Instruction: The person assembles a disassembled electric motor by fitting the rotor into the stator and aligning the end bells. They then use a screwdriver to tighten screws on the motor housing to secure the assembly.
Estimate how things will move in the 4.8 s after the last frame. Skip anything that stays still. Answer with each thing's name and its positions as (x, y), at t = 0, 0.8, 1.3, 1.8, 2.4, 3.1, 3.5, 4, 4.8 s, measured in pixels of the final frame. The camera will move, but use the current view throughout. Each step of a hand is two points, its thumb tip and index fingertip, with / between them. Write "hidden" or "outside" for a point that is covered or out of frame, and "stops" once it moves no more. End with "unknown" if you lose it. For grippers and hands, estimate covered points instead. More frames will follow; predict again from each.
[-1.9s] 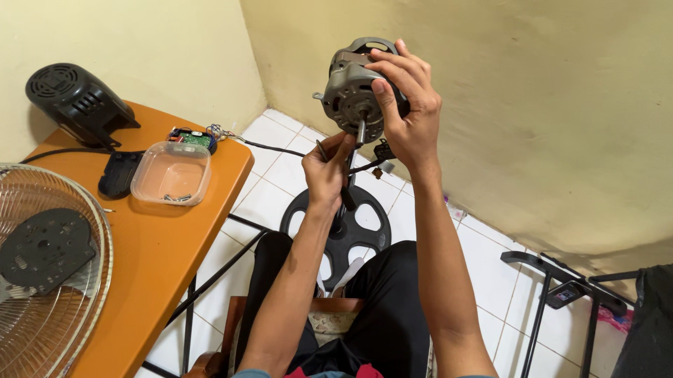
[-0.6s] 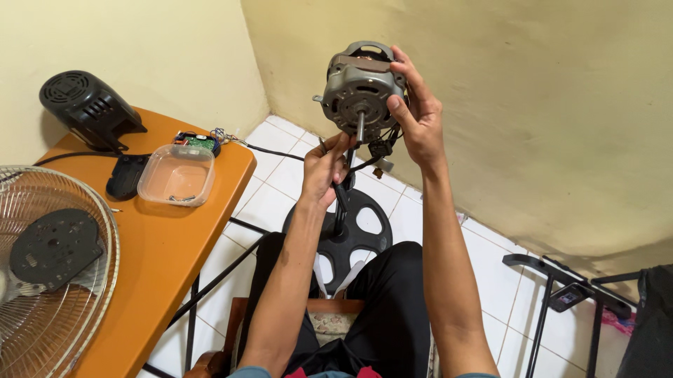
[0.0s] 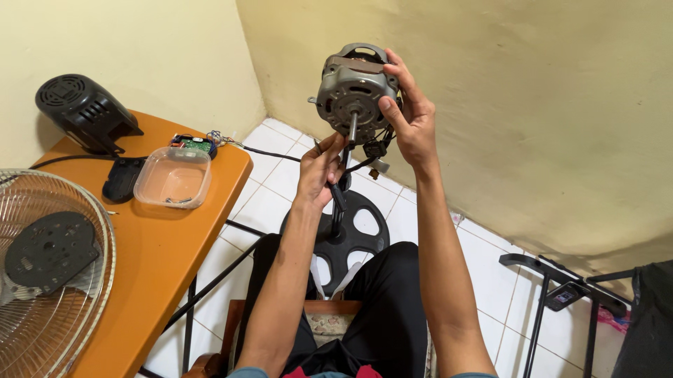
grey metal fan motor: (356, 93) (357, 95) (356, 93) (357, 94) (357, 94) (358, 90) (361, 89) (357, 86) (352, 79)
black-handled screwdriver: (332, 184) (334, 183) (336, 183) (334, 183) (337, 182) (336, 180) (334, 179) (340, 176) (345, 178)
right hand: (379, 101)/(385, 66) (380, 101)/(384, 68) (380, 101)/(384, 66) (381, 101)/(385, 68) (380, 101)/(384, 67) (381, 103)/(409, 73) (380, 119)/(392, 121) (379, 114)/(389, 114) (372, 87)/(387, 47)

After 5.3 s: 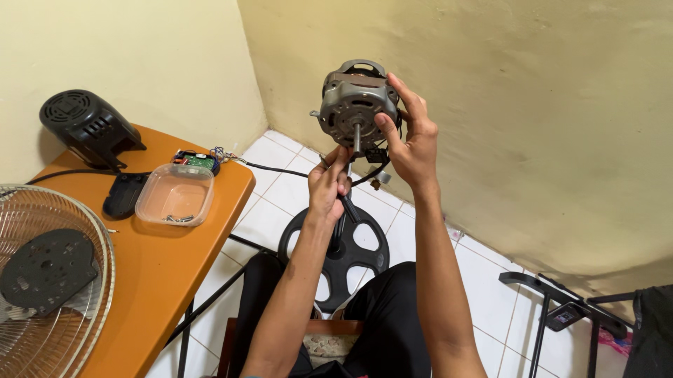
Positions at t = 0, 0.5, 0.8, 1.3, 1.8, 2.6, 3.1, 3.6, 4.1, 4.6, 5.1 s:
grey metal fan motor: (359, 107) (358, 108) (357, 107) (360, 104) (364, 99) (365, 103) (367, 104) (368, 94) (373, 93) (373, 98) (369, 100)
black-handled screwdriver: (342, 197) (343, 196) (342, 196) (330, 200) (322, 190) (323, 202) (329, 205) (340, 206) (330, 170) (338, 194) (337, 205)
small metal screw: hidden hidden hidden hidden (335, 136) (337, 150) hidden hidden hidden hidden hidden
left hand: (340, 151)/(349, 149) (339, 149)/(350, 149) (339, 151)/(350, 149) (327, 154)/(338, 153) (329, 142)/(336, 142) (328, 155)/(337, 154) (342, 177)/(351, 177) (349, 164)/(357, 164) (343, 152)/(351, 149) (342, 153)/(351, 152) (340, 159)/(349, 157)
right hand: (376, 114)/(391, 77) (375, 115)/(389, 77) (375, 116)/(390, 79) (360, 140)/(392, 101) (360, 150)/(368, 141) (364, 148)/(370, 144) (372, 162)/(388, 128) (364, 148)/(406, 101) (372, 135)/(405, 84) (379, 141)/(400, 90) (362, 159)/(396, 117)

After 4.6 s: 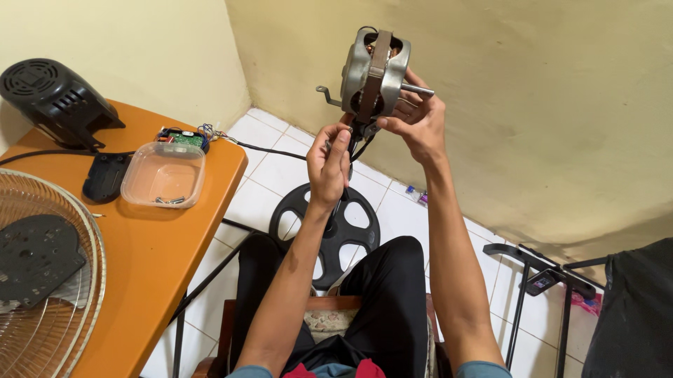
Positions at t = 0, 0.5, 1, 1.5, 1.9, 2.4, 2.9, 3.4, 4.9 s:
black-handled screwdriver: (339, 176) (337, 187) (335, 164) (325, 131) (316, 100) (312, 99) (316, 103) stops
small metal screw: hidden hidden (363, 142) (377, 124) hidden hidden hidden hidden hidden
left hand: (343, 133)/(351, 132) (340, 139)/(348, 138) (363, 148)/(361, 143) (385, 116)/(339, 68) (357, 98)/(325, 43) (356, 106)/(325, 52) (360, 107)/(324, 53) (358, 109)/(323, 55) (358, 112)/(324, 56)
right hand: (380, 120)/(402, 65) (364, 139)/(399, 95) (369, 150)/(364, 140) (381, 131)/(377, 122) (368, 128)/(366, 122) (366, 125)/(361, 123) (370, 125)/(364, 118) (367, 124)/(361, 123) (370, 124)/(355, 124)

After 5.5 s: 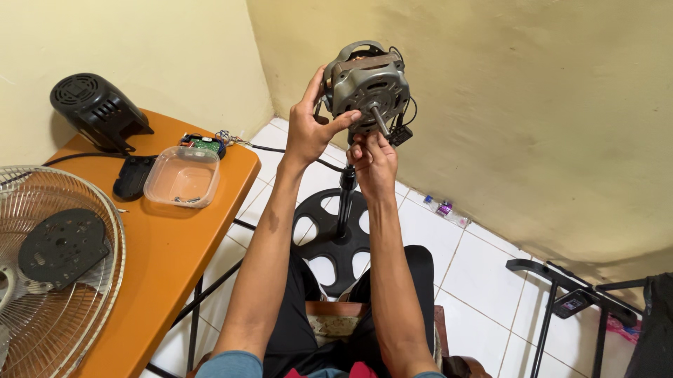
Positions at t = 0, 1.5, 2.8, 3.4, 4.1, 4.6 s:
grey metal fan motor: (367, 87) (367, 89) (353, 98) stops
black-handled screwdriver: (318, 110) (317, 110) (192, 224) (135, 209) (160, 221) (162, 224)
clear plastic container of screws: (182, 176) (182, 176) (182, 176) (178, 176) (198, 172) (195, 173)
left hand: (358, 117)/(329, 65) (358, 118)/(333, 65) (148, 226)/(156, 207) (140, 211)/(155, 213) (189, 200)/(160, 190) (171, 210)/(182, 192)
right hand: (375, 128)/(362, 127) (373, 134)/(360, 129) (180, 228)/(181, 228) (189, 207)/(192, 202) (214, 171)/(219, 152) (212, 162)/(216, 153)

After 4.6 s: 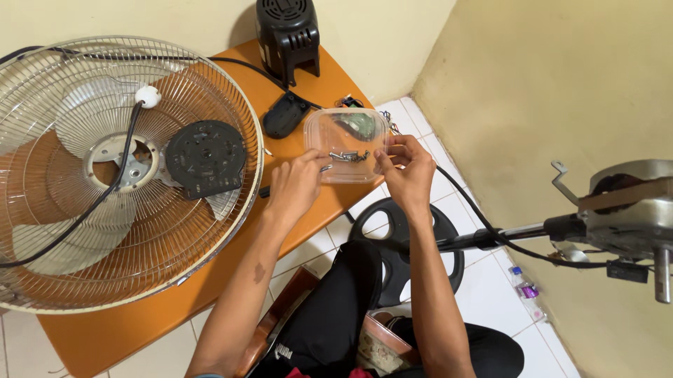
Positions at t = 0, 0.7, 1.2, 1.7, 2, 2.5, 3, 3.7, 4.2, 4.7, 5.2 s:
black-handled screwdriver: (294, 182) (291, 182) (292, 175) (295, 177) (296, 175) (290, 181) (296, 179) (287, 181) (288, 183) (325, 164) (292, 187)
left hand: (310, 173)/(327, 160) (342, 175)/(350, 168) (346, 167)/(344, 164) (355, 172)/(353, 165) (355, 169)/(351, 166) (346, 165)/(349, 161) (355, 170)/(354, 167) (340, 163)/(345, 159) (343, 166)/(340, 162) (338, 159)/(338, 155) (313, 176)/(309, 170)
right hand: (379, 152)/(386, 144) (376, 160)/(384, 152) (379, 162)/(386, 154) (377, 164)/(386, 154) (378, 164)/(387, 155) (380, 166)/(388, 157) (373, 169)/(383, 158) (377, 167)/(386, 157) (379, 166)/(387, 157) (378, 168)/(387, 158) (386, 165)/(394, 158)

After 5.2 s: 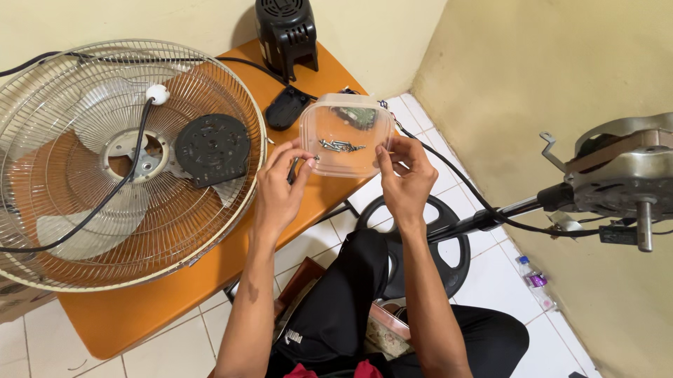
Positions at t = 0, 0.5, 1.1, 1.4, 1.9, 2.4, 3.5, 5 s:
black-handled screwdriver: (292, 171) (296, 169) (363, 181) (435, 206) (541, 181) (552, 156) (544, 166) (541, 166)
clear plastic container of screws: (346, 135) (335, 149) (345, 153) stops
small metal screw: (316, 159) (314, 156) (399, 185) (470, 215) (547, 215) hidden hidden hidden
left hand: (312, 160)/(308, 155) (308, 158)/(307, 152) (391, 189)/(390, 186) (463, 217)/(459, 213) (583, 212)/(585, 147) (593, 189)/(614, 101) (586, 200)/(595, 111) (582, 199)/(594, 110)
right hand: (380, 146)/(387, 140) (360, 156)/(371, 151) (403, 199)/(403, 182) (469, 223)/(477, 208) (552, 224)/(550, 214) (555, 202)/(540, 193) (546, 198)/(540, 193) (542, 200)/(545, 192)

